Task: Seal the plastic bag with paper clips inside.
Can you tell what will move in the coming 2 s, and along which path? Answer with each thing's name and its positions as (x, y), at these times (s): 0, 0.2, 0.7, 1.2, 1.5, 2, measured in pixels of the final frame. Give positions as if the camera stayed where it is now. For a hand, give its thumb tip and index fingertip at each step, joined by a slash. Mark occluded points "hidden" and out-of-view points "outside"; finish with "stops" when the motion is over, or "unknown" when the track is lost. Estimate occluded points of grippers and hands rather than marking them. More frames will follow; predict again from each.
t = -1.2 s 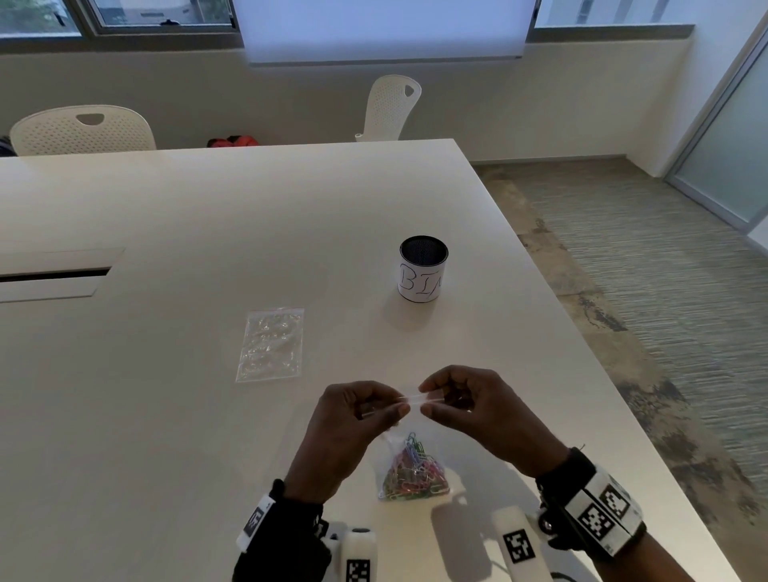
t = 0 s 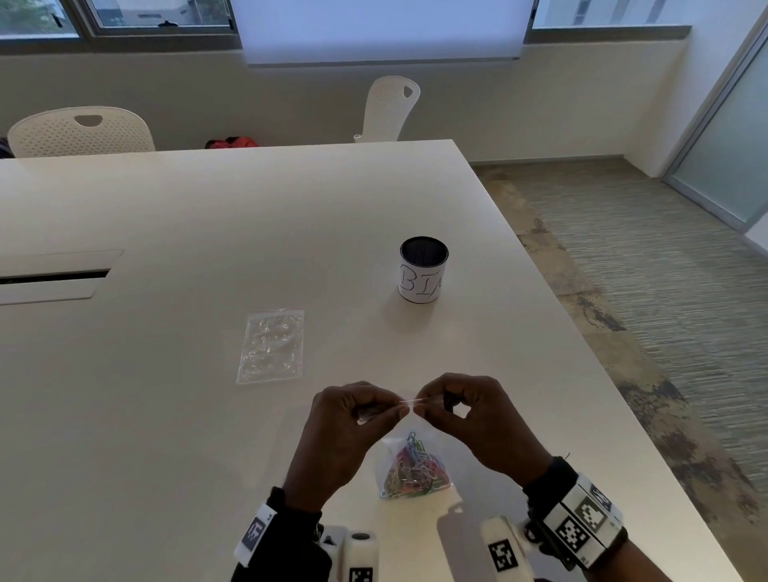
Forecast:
clear plastic bag of colorful paper clips: (413, 458) (413, 460) (415, 461) (413, 458) (412, 457) (381, 384)
left hand: (402, 411)/(405, 406) (403, 413)/(406, 409) (410, 418)/(410, 414) (391, 412)/(384, 419) (376, 419)/(365, 429) (347, 394)/(347, 392)
right hand: (420, 408)/(420, 408) (418, 408)/(422, 413) (419, 414)/(424, 418) (428, 403)/(432, 409) (435, 401)/(440, 405) (413, 375)/(417, 376)

